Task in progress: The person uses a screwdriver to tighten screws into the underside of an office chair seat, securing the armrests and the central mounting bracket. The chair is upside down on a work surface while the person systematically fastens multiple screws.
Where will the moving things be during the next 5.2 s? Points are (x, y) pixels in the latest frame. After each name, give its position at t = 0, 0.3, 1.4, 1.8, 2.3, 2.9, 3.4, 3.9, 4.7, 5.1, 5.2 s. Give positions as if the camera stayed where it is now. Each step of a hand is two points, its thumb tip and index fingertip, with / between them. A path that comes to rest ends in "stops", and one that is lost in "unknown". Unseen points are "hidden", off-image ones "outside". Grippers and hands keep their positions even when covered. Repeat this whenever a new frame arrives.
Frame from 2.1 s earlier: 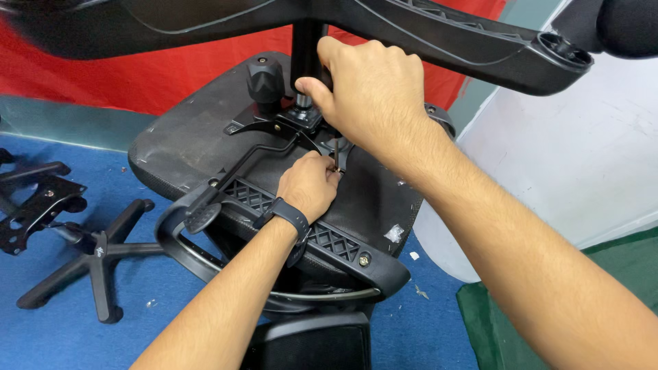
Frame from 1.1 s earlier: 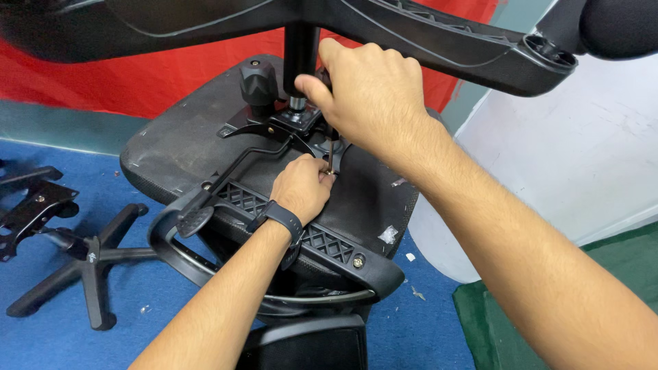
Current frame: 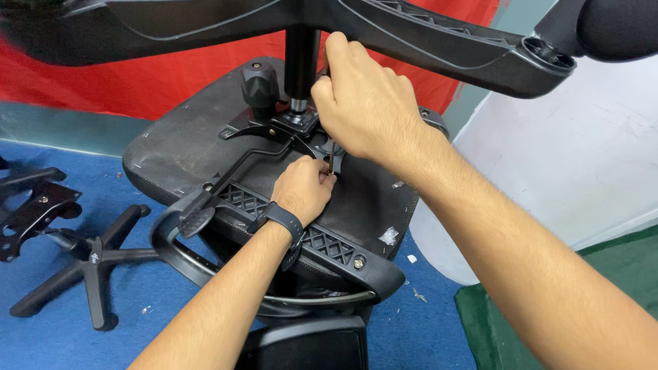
right hand: (322, 77)/(336, 66) (300, 93)/(339, 82) (311, 79)/(342, 69) (308, 95)/(334, 73) (308, 98)/(321, 78) (303, 103)/(338, 80) (314, 96)/(349, 82) (315, 91)/(349, 87) (303, 91)/(320, 70) (321, 91)/(320, 78) (306, 91)/(317, 73)

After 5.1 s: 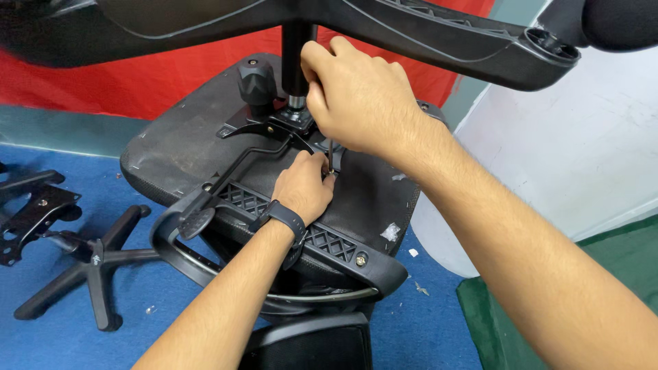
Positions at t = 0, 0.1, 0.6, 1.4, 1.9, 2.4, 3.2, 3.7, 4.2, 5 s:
black-handled screwdriver: (331, 143) (331, 141) (332, 138) (333, 140) (334, 139) (333, 132) (333, 137) (339, 130) stops
right hand: (319, 88)/(317, 75) (304, 88)/(314, 69) (306, 85)/(317, 63) (328, 80)/(339, 65) (327, 82)/(341, 55) (312, 91)/(343, 80) (329, 82)/(337, 68) (343, 78)/(351, 69) (346, 86)/(354, 69) (321, 95)/(343, 83)

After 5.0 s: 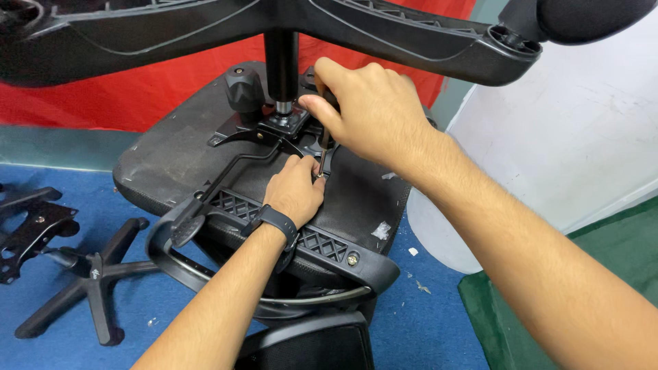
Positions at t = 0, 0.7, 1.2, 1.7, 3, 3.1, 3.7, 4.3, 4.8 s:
right hand: (307, 101)/(330, 88) (312, 90)/(334, 79) (309, 102)/(327, 80) (315, 101)/(331, 86) (337, 91)/(347, 77) (336, 94)/(340, 73) (323, 100)/(341, 90) (304, 105)/(310, 86) (311, 104)/(325, 84)

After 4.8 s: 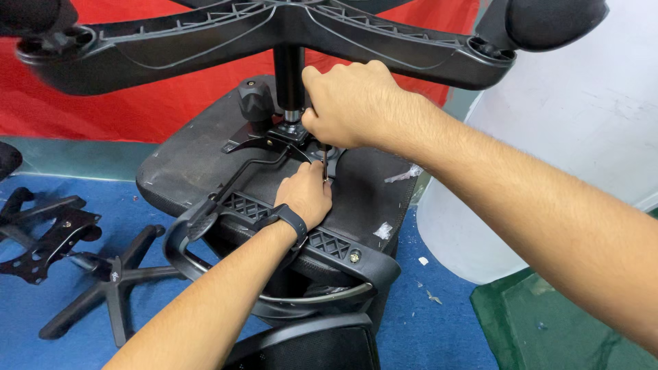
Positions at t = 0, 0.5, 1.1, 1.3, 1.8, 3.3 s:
black-handled screwdriver: (325, 147) (321, 154) (315, 154) (313, 157) (316, 153) (317, 149)
right hand: (318, 111)/(331, 93) (297, 121)/(312, 104) (290, 110)/(300, 94) (279, 116)/(286, 100) (296, 108)/(305, 73) (303, 97)/(319, 81)

